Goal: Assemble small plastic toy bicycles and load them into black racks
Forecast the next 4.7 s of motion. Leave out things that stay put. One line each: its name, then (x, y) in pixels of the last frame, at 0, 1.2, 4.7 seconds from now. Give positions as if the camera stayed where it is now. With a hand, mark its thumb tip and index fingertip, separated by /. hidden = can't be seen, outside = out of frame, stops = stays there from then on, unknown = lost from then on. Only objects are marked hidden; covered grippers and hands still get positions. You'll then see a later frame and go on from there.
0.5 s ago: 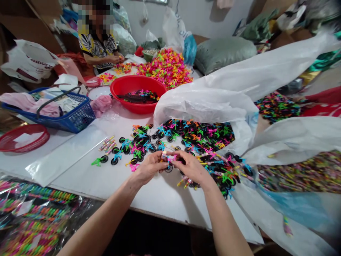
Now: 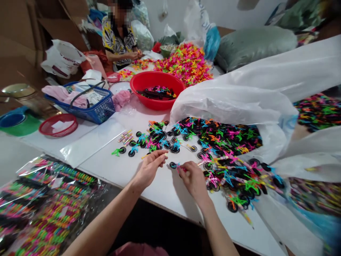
blue and pink toy bicycle: (178, 168) (181, 176) hidden
bunch of patterned pen tubes: (126, 137) (126, 137) (99, 133)
left hand: (167, 156)/(168, 153) (179, 175)/(179, 176) (101, 121)/(101, 128)
right hand: (180, 165)/(180, 168) (183, 174)/(185, 179) (162, 176)/(159, 176)

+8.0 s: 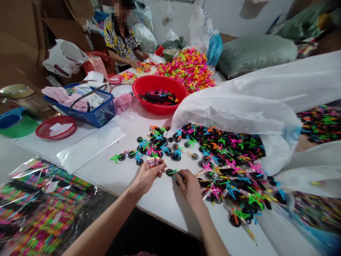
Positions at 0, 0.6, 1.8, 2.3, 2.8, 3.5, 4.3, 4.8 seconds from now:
bunch of patterned pen tubes: (153, 163) (153, 174) (167, 151) (166, 156) (161, 169) (170, 179) (201, 174) (174, 149)
blue and green toy bicycle: (174, 174) (169, 183) hidden hidden hidden hidden hidden hidden
green toy bicycle: hidden hidden (192, 144) (184, 163) (175, 178) (201, 186) hidden hidden
blue and orange toy bicycle: hidden hidden hidden hidden hidden hidden (204, 154) (184, 151)
left hand: (165, 162)/(164, 160) (166, 180)/(165, 179) (177, 151)/(176, 152) (176, 158)/(175, 158) (174, 174)/(170, 177) (179, 182)/(179, 181) (208, 174)/(207, 175) (182, 149)/(179, 153)
right hand: (178, 169)/(178, 172) (172, 178)/(175, 183) (192, 141)/(194, 147) (186, 161)/(186, 168) (176, 175)/(181, 182) (206, 185)/(209, 192) (206, 157)/(208, 155) (190, 159)/(187, 156)

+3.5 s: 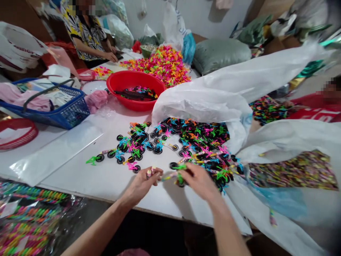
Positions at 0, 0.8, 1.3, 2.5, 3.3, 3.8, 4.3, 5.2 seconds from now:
bunch of patterned pen tubes: (151, 172) (180, 163) (153, 143) (142, 169) (149, 162) (147, 157) hidden hidden
blue and orange toy bicycle: hidden (183, 146) (162, 144) (153, 166) hidden hidden hidden hidden
green toy bicycle: hidden hidden hidden (165, 151) (167, 149) (168, 144) (152, 161) (227, 158)
left hand: (159, 173)/(160, 172) (186, 162)/(185, 163) (160, 142)/(158, 146) (152, 167)/(149, 169) (152, 164)/(152, 159) (149, 157)/(150, 156) (149, 162)/(150, 162) (155, 163)/(156, 156)
right hand: (183, 171)/(186, 176) (184, 148)/(186, 146) (169, 150)/(166, 148) (153, 164)/(156, 168) (171, 151)/(168, 150) (171, 143)/(169, 145) (153, 158)/(155, 164) (206, 150)/(210, 150)

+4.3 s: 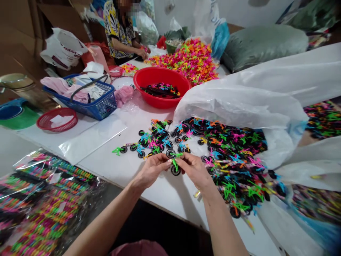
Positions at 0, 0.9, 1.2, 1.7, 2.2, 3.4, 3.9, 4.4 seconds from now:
green toy bicycle: (174, 161) (269, 173) hidden hidden hidden hidden hidden hidden
orange and blue toy bicycle: hidden hidden (181, 145) (184, 152) (186, 161) (182, 162) (178, 168) (228, 160)
left hand: (171, 162)/(171, 161) (177, 163)/(177, 157) (169, 151)/(173, 149) (155, 126)/(157, 126) (150, 130)/(151, 129) (175, 162)/(175, 161) (174, 171)/(174, 172) (148, 151)/(149, 149)
right hand: (176, 159)/(177, 164) (240, 159)/(244, 159) (179, 146)/(182, 145) (181, 152)/(182, 152) (185, 161)/(184, 160) (183, 157)/(184, 165) (177, 164)/(181, 173) (218, 158)/(217, 154)

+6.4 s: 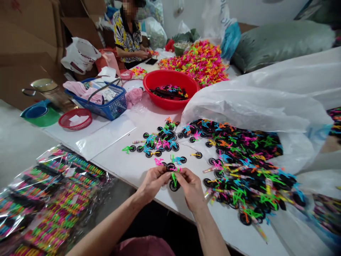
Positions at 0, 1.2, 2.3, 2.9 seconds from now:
green and pink toy bicycle: (173, 176) (224, 151) hidden hidden
left hand: (172, 171)/(173, 174) (139, 141)/(143, 140) (157, 133)/(157, 135) (178, 140)/(175, 139)
right hand: (177, 172)/(177, 176) (215, 149)/(208, 147) (177, 147)/(176, 144) (184, 144)/(184, 150)

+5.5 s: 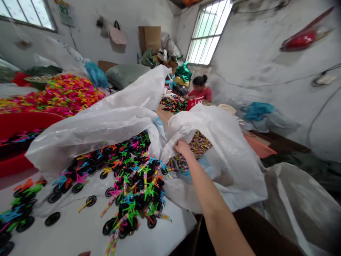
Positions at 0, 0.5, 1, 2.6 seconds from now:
patterned pen tube: hidden (207, 163) (205, 191) hidden
right hand: (177, 145)/(179, 144) (203, 160)/(199, 155) (207, 195)/(201, 184) outside

